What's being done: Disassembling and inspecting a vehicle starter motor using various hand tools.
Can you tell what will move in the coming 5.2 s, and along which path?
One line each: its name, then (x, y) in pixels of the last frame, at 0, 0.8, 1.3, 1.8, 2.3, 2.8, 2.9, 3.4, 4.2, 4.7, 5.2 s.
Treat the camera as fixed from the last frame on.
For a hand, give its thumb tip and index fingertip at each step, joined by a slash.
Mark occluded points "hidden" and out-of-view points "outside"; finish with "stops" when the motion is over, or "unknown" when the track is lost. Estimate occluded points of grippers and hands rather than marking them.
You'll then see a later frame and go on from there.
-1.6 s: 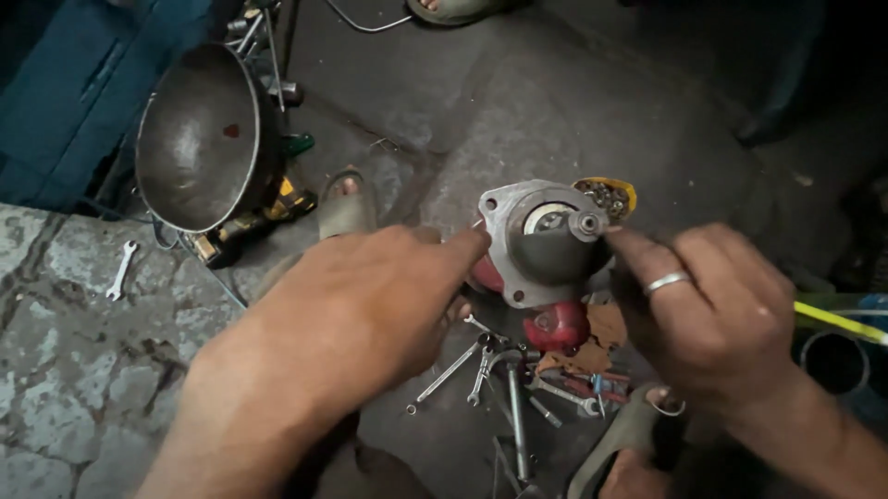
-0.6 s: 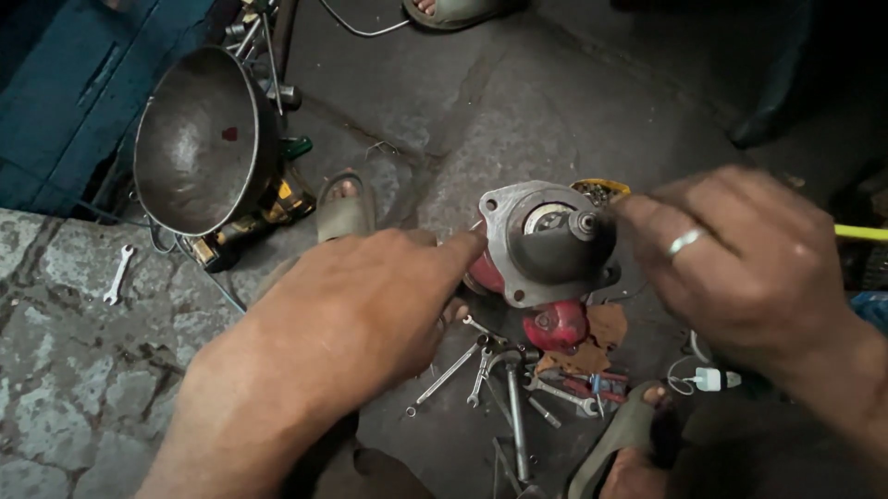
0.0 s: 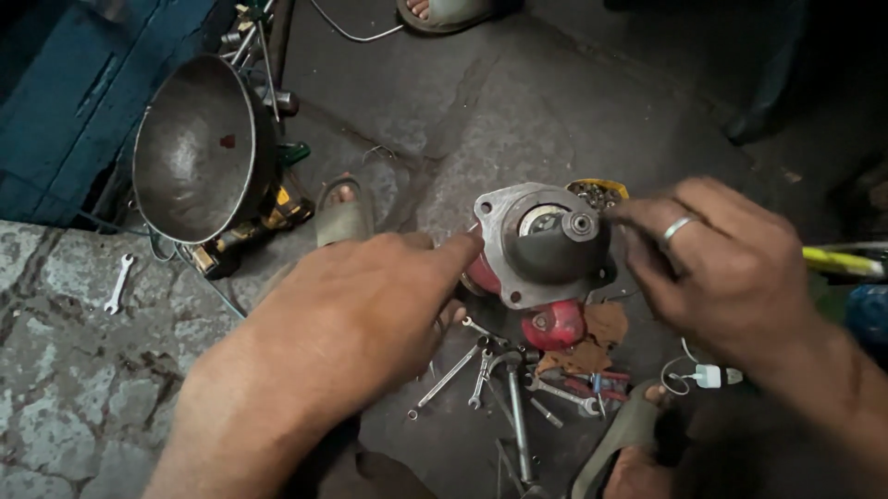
yellow-handled brush: (813, 256) (803, 273) (795, 279) (790, 270) (784, 272) (787, 272) (786, 261) (788, 263) (790, 262) (789, 267) (775, 280)
left hand: (426, 304)/(465, 249) (447, 296)/(475, 245) (450, 296)/(473, 249) (452, 300)/(471, 250) (449, 296)/(471, 252) (441, 295)/(467, 253) (443, 297)/(470, 253) (461, 301)/(477, 251) (458, 299)/(480, 248) stops
right hand: (626, 241)/(621, 217) (612, 243)/(614, 223) (613, 246)/(616, 223) (605, 246)/(612, 228) (604, 246)/(616, 225) (610, 244)/(617, 220) (612, 244)/(618, 220) (613, 244)/(619, 220) (613, 248)/(620, 224) (612, 250)/(621, 225) (607, 262)/(612, 238)

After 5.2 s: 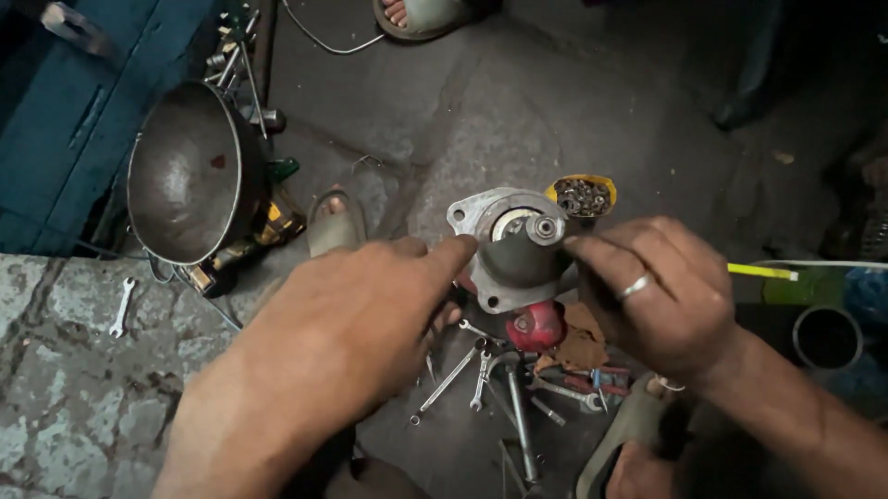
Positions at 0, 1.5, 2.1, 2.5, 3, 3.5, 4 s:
grey and red starter motor: (518, 258) (523, 259) (536, 244) (522, 244) stops
yellow-handled brush: (738, 269) (726, 281) (673, 353) (654, 346) (642, 348) (625, 348) (620, 350)
left hand: (427, 304)/(458, 248) (421, 300)/(452, 257) (447, 329)/(493, 248) (408, 353)/(468, 265) (406, 353)/(468, 258) (400, 348)/(463, 270) (406, 339)/(466, 267)
right hand: (579, 258)/(579, 235) (580, 283)/(577, 258) (600, 296)/(616, 288) (600, 299)/(620, 297) (592, 305)/(601, 299) (578, 308)/(594, 311) (575, 311)/(585, 307)

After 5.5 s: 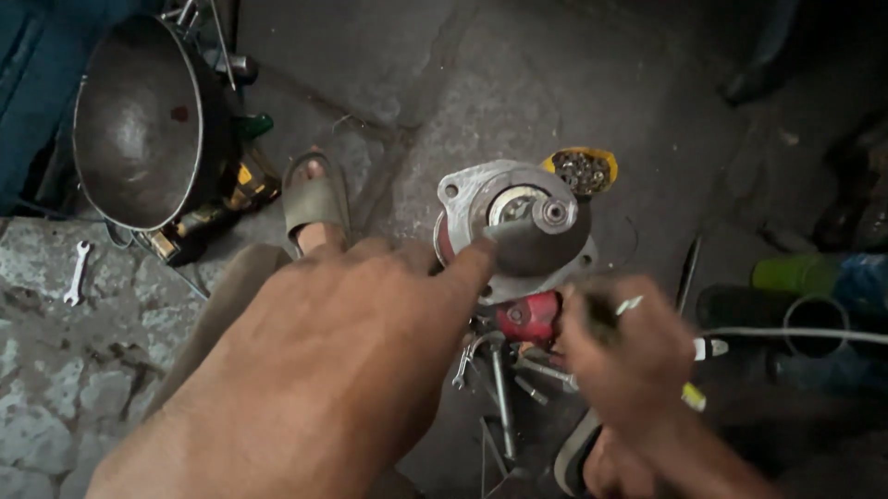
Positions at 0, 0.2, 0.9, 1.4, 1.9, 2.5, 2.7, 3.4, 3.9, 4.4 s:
grey and red starter motor: (520, 236) (521, 235) (515, 235) (519, 238) (515, 248) (516, 249) (511, 250) (513, 242) (513, 251) (504, 243)
yellow-handled brush: (626, 340) (637, 337) (641, 340) (641, 348) (671, 357) (703, 287) (697, 267) (700, 271) (700, 262) (700, 246)
left hand: (392, 339)/(455, 260) (389, 334)/(453, 264) (384, 341)/(444, 267) (388, 335)/(434, 259) (389, 335)/(437, 272) (406, 334)/(448, 290) (411, 333)/(454, 289) (414, 339)/(462, 278) (428, 331)/(472, 283) (427, 331)/(470, 289)
right hand: (564, 303)/(576, 296) (566, 302)/(582, 300) (567, 305)/(582, 302) (571, 311)/(585, 302) (599, 302)/(607, 292) (618, 291)/(605, 270) (612, 284)/(598, 262) (617, 286)/(601, 260) (616, 279)/(597, 248) (620, 277)/(600, 248)

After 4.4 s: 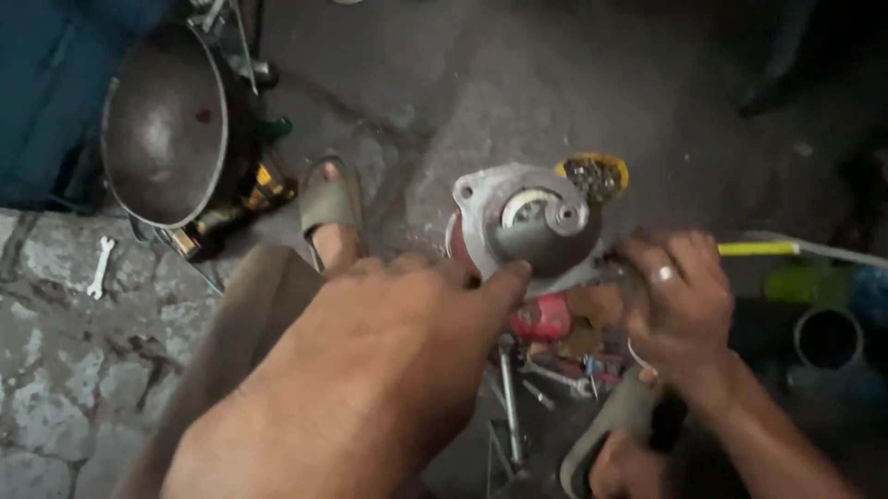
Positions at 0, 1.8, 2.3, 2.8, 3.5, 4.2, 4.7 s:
grey and red starter motor: (531, 238) hidden hidden (483, 300) (496, 243) (510, 244) (529, 246)
yellow-handled brush: (730, 248) (697, 157) (692, 167) (707, 225) (569, 351) (715, 318) (728, 292)
right hand: (645, 278)/(626, 248) (584, 236)/(580, 190) (583, 239)/(572, 214) (587, 296)/(590, 244) (569, 273)/(565, 270) (625, 272)/(630, 265) (645, 288)/(634, 261)

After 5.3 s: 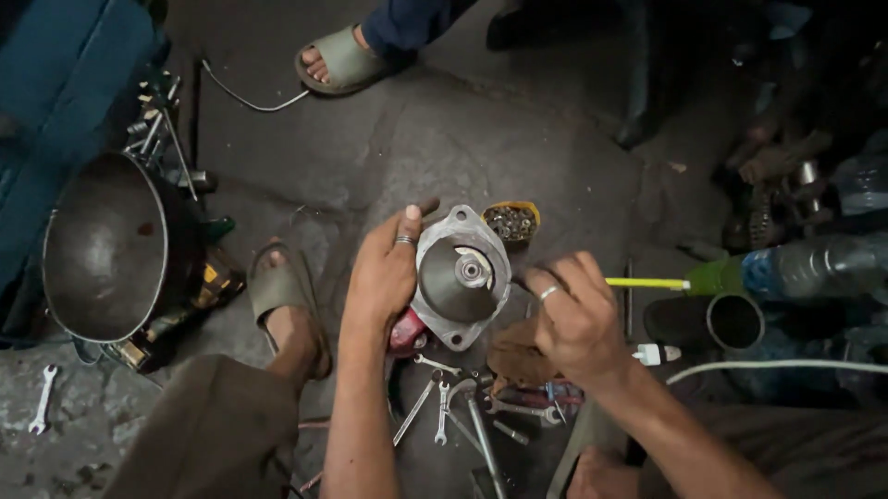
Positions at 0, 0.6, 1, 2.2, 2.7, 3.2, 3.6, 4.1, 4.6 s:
yellow-handled brush: (617, 281) (617, 292) (614, 285) (617, 330) (614, 330) (614, 321) (622, 310) (618, 279) (624, 268)
right hand: (555, 294)/(529, 269) (549, 296)/(529, 269) (545, 298)/(529, 267) (544, 312)/(529, 280) (540, 313)/(527, 283) (543, 308)/(530, 280) (545, 292)/(532, 265) (542, 281)/(520, 250) (538, 274)/(520, 239)

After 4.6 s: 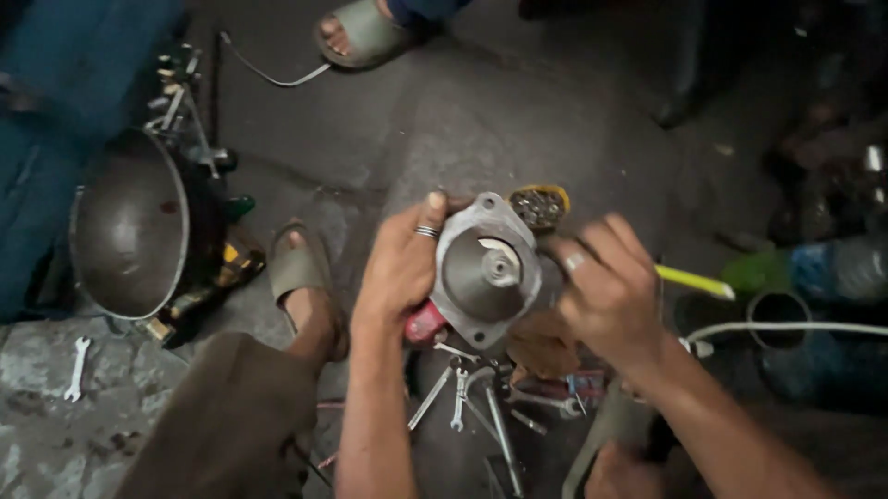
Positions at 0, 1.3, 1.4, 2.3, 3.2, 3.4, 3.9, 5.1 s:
yellow-handled brush: (666, 273) (675, 271) (671, 234) (665, 241) (665, 252) (664, 248) (669, 260) (612, 262)
right hand: (569, 275)/(551, 238) (566, 274)/(542, 271) (572, 256)/(539, 252) (556, 249)/(530, 245) (557, 264)/(532, 253) (561, 265)/(534, 249) (566, 266)/(538, 251) (565, 256)/(564, 245)

